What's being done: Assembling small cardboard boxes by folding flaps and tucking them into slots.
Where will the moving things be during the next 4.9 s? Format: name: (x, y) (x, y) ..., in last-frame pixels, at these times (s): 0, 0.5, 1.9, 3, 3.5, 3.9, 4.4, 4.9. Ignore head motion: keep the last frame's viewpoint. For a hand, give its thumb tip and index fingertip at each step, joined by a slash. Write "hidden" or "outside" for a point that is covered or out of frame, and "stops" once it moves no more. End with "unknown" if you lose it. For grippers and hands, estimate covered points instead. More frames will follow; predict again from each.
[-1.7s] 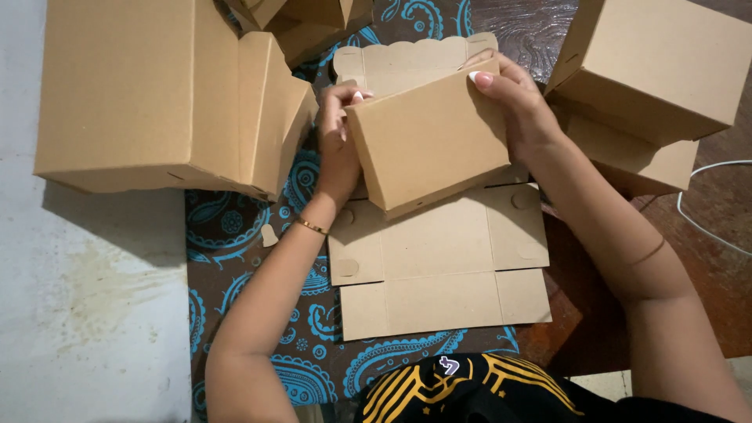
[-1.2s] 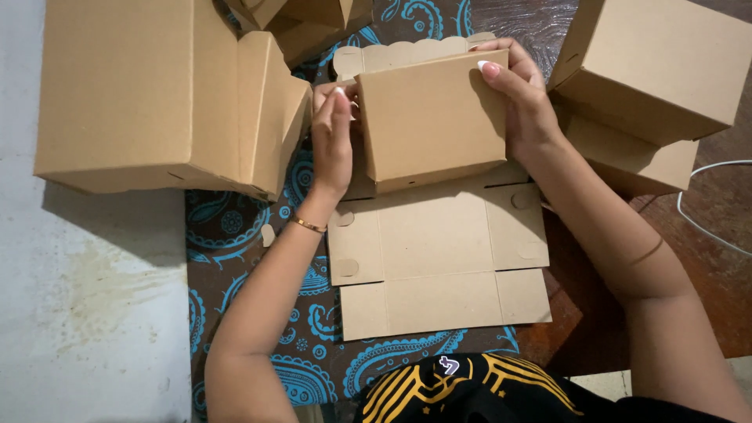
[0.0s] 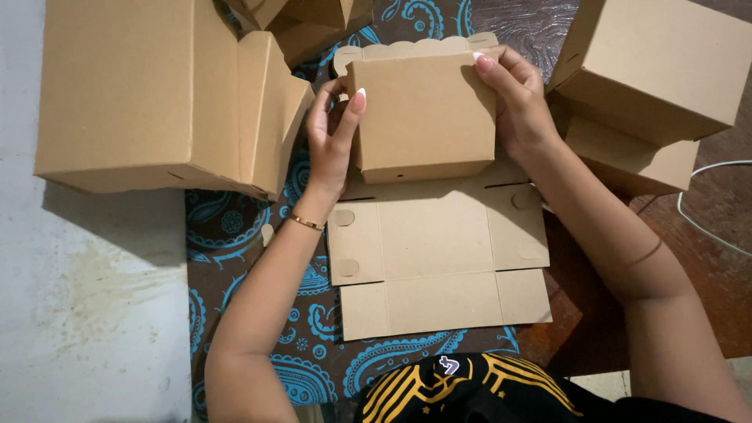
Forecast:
assembled brown cardboard box: (423, 115) (422, 114) (427, 118) (439, 116) (554, 90) (664, 66) stops
left hand: (359, 99)/(355, 86) (357, 97)/(344, 67) (362, 101)/(355, 73) (356, 109)/(359, 71) (393, 113)/(393, 88) (429, 144)/(421, 111) (433, 356)/(445, 251) (404, 338)/(425, 297)
right hand: (481, 62)/(482, 68) (479, 62)/(479, 70) (470, 67)/(478, 74) (501, 56)/(501, 36) unknown

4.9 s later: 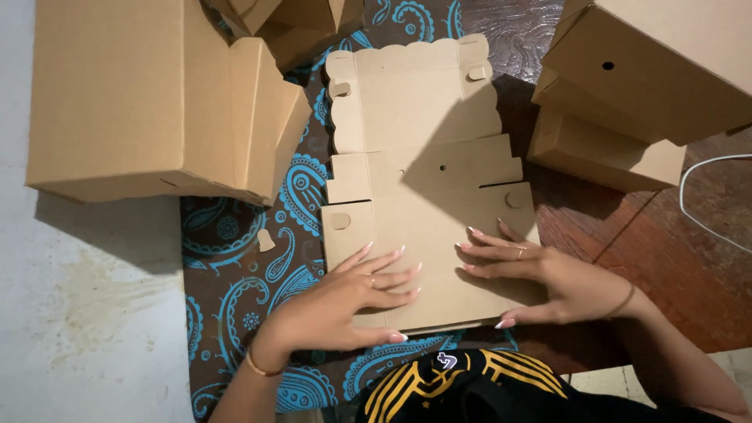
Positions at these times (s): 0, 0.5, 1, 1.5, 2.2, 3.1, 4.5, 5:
scalloped cardboard box blank: (425, 192) (424, 179) (424, 177) (424, 186) (424, 188) (423, 188) (423, 176) (423, 175)
left hand: (401, 339)/(421, 298) (378, 254)/(384, 231) (395, 286)/(395, 226) (343, 306)/(374, 291) (413, 317)/(413, 301) (410, 336)/(424, 300) (401, 261)/(403, 234) (416, 291)/(424, 247)
right hand: (502, 330)/(460, 268) (503, 240)/(502, 220) (482, 258)/(484, 217) (546, 293)/(498, 279) (483, 295)/(475, 288) (487, 322)/(471, 283) (488, 261)/(495, 222) (476, 272)/(480, 235)

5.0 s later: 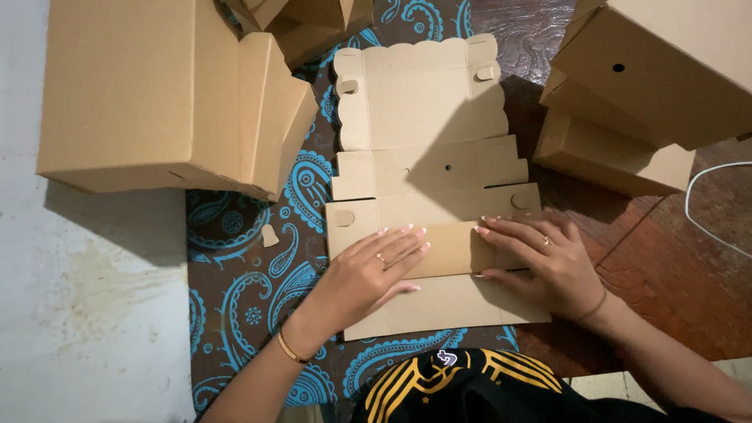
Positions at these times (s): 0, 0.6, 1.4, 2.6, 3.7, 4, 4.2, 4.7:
left hand: (420, 290)/(429, 246) (395, 273)/(412, 239) (407, 280)/(412, 241) (378, 276)/(398, 267) (391, 261)/(402, 265) (369, 245)/(377, 227) (322, 219)/(333, 202) (390, 254)/(412, 229)
right hand: (481, 273)/(485, 236) (496, 255)/(491, 240) (481, 277)/(478, 233) (503, 285)/(483, 281) (512, 279)/(483, 262) (497, 293)/(477, 263) (500, 285)/(480, 261) (488, 282)/(472, 257)

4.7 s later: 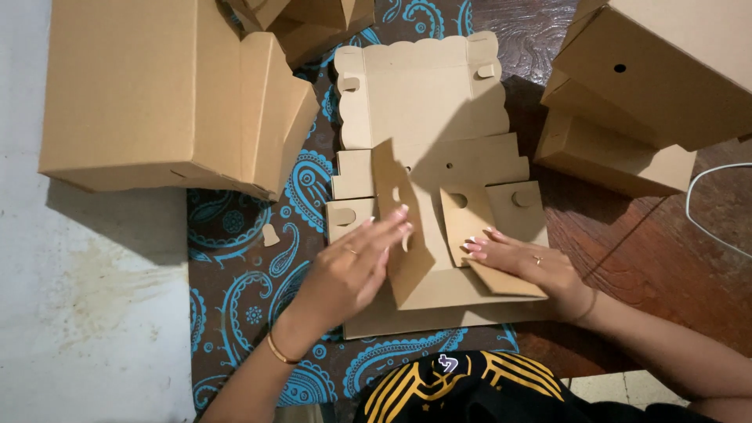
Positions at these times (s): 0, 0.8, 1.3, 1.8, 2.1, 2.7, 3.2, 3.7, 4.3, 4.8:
scalloped cardboard box blank: (430, 181) (430, 188) (428, 184) (429, 174) (429, 172) (433, 156) (430, 158) stops
left hand: (391, 254)/(413, 229) (395, 256)/(417, 237) (413, 277)/(435, 269) (400, 299)/(412, 284) (409, 293)/(425, 268) (451, 279)/(462, 224) (452, 274)/(464, 218) (439, 257)/(423, 213) (393, 199)/(348, 126) (414, 155)/(364, 93)
right hand: (489, 282)/(473, 257) (498, 275)/(486, 272) (486, 281)/(470, 269) (493, 274)/(468, 268) (486, 284)/(466, 271) (461, 226)/(465, 162) (459, 149)/(489, 89) (413, 183)/(412, 125) (415, 254)/(395, 148) (412, 250)/(399, 155)

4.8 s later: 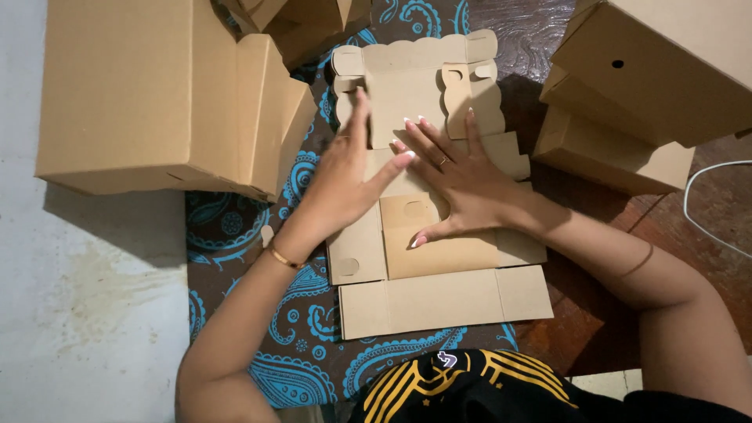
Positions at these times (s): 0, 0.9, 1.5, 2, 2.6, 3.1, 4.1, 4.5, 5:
scalloped cardboard box blank: (427, 160) (427, 160) (427, 160) (428, 160) (429, 160) (427, 160) (428, 160) (428, 160) (424, 139)
left hand: (412, 153)/(362, 91) (451, 269)/(422, 142) (453, 272)/(426, 148) (452, 272)/(426, 147) (453, 269)/(425, 147) (438, 263)/(424, 150) (435, 233)/(425, 150) (424, 223)/(426, 151) (403, 164)/(420, 133)
right hand: (411, 249)/(397, 154) (416, 252)/(421, 135) (432, 240)/(449, 121) (444, 233)/(445, 115) (447, 223)/(453, 111) (429, 236)/(421, 165) (478, 276)/(427, 188) (485, 272)/(434, 212) (456, 212)/(436, 164)

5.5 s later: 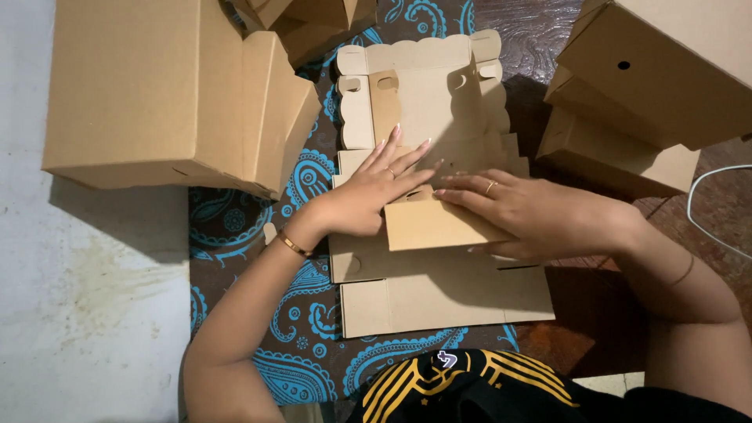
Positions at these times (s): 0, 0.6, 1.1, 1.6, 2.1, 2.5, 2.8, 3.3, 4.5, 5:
scalloped cardboard box blank: (432, 150) (434, 150) (430, 132) (430, 127) (429, 124) (429, 123) (431, 127) (425, 136) (425, 162) (426, 173)
left hand: (372, 209)/(434, 171) (376, 219)/(430, 155) (416, 178)/(425, 142) (408, 152)/(398, 116) (407, 155)/(373, 101) (385, 131)/(356, 100) (413, 146)/(380, 98) (400, 143)/(385, 117) (387, 142)/(366, 107) (403, 153)/(366, 130)
right hand: (477, 254)/(437, 195) (484, 258)/(422, 198) (445, 159)/(455, 113) (457, 120)/(478, 86) (460, 124)/(464, 92) (461, 121)/(461, 97) (459, 118)/(464, 103) (459, 122)/(490, 72) (445, 161)/(468, 105) (436, 163)/(470, 116)

